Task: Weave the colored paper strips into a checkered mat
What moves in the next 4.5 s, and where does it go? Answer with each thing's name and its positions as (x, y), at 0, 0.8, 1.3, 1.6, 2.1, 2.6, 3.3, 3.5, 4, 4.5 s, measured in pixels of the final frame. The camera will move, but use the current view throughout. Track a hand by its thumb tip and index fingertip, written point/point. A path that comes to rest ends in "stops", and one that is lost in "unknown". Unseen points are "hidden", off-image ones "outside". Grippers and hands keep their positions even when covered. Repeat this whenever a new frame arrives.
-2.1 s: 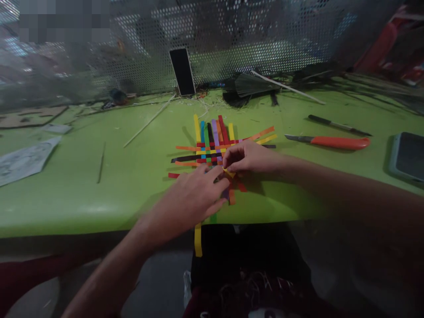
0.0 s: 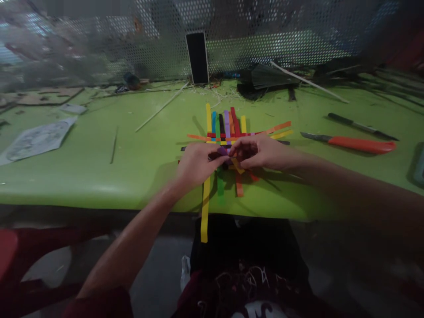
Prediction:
left hand: (228, 158)/(227, 159) (224, 157)/(225, 159) (226, 158)/(226, 159) (222, 158)/(225, 158) (228, 157)/(224, 159) (224, 158)/(227, 158) (226, 157)/(226, 158) (226, 158)/(225, 158) (218, 169)/(222, 167) (218, 166)/(216, 169)
right hand: (238, 169)/(231, 156) (231, 173)/(232, 167) (230, 164)/(227, 153) (231, 165)/(224, 161) (237, 160)/(231, 167) (237, 162)/(229, 168) (235, 165)/(231, 170) (231, 167)/(230, 171) (230, 167)/(232, 168) (229, 168)/(232, 168)

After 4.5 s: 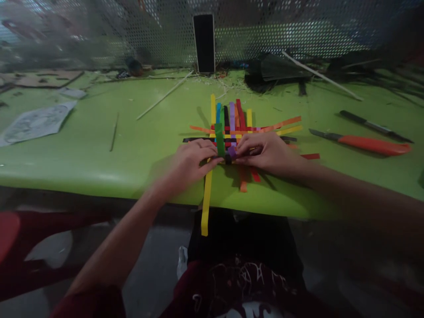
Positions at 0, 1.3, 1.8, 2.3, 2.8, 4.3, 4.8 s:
right hand: (233, 163)/(236, 163) (231, 163)/(245, 162) (232, 163)/(245, 164) (234, 164)/(239, 161) stops

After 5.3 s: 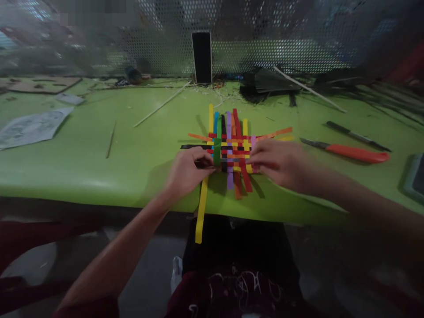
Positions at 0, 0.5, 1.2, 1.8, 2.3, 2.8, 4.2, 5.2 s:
left hand: (220, 168)/(214, 167) (209, 172)/(214, 170) (207, 182)/(216, 172) (205, 175)/(215, 167) (210, 167)/(212, 166) (206, 171)/(211, 171) (209, 165)/(212, 165) (205, 167)/(206, 170)
right hand: (253, 164)/(245, 169) (252, 172)/(234, 169) (253, 174)/(233, 168) (259, 178)/(245, 170) (257, 177)/(244, 170) (259, 175)/(246, 168) (259, 175)/(242, 172) (259, 175)/(246, 172)

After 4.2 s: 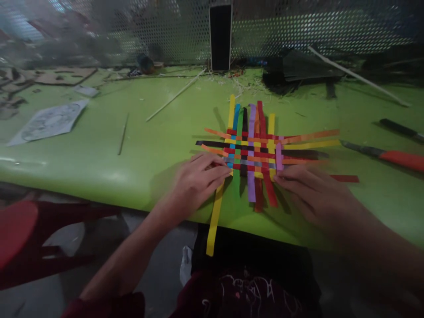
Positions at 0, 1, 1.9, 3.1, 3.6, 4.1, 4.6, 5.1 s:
left hand: (227, 172)/(231, 171) (221, 172)/(223, 175) (220, 174)/(232, 170) (221, 183)/(235, 176) (219, 187)/(235, 178) (252, 173)/(264, 170) (222, 174)/(227, 173) (231, 178)/(228, 178)
right hand: (288, 188)/(267, 182) (288, 187)/(271, 181) (289, 190)/(269, 183) (288, 190)/(270, 184) (288, 190)/(271, 181) (301, 178)/(289, 171) (245, 176)/(242, 179) (255, 180)/(250, 183)

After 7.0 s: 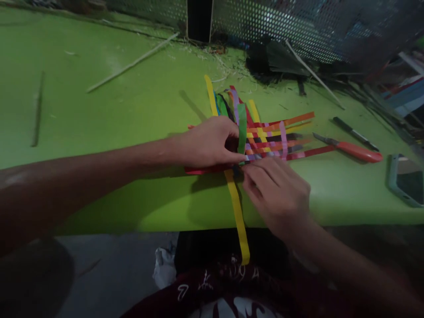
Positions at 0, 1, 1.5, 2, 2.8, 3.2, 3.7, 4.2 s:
left hand: (245, 157)/(226, 157) (246, 150)/(244, 139) (243, 157)/(247, 161) (244, 158)/(235, 162) (235, 159)/(231, 164) stops
right hand: (248, 171)/(239, 178) (255, 163)/(252, 165) (256, 166)/(256, 164) (253, 165)/(247, 167) (253, 166)/(244, 177) (250, 172)/(238, 178) (248, 171)/(242, 180) (253, 165)/(245, 172)

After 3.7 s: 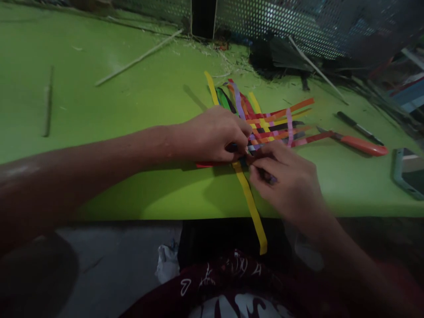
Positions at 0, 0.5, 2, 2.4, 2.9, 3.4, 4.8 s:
woven mat of colored paper strips: (248, 134) (249, 135) (255, 138) (258, 137) (257, 137) (256, 135) (252, 138)
left hand: (240, 152)/(237, 158) (240, 153)/(236, 158) (222, 176)/(241, 169) (229, 183)/(246, 170) (242, 156)/(245, 139) (245, 153)/(241, 156) (268, 155)/(264, 159)
right hand: (254, 162)/(248, 172) (259, 157)/(251, 164) (288, 170)/(267, 158) (288, 170)/(271, 158) (288, 169)/(275, 162) (281, 171)/(270, 162) (285, 146)/(281, 129)

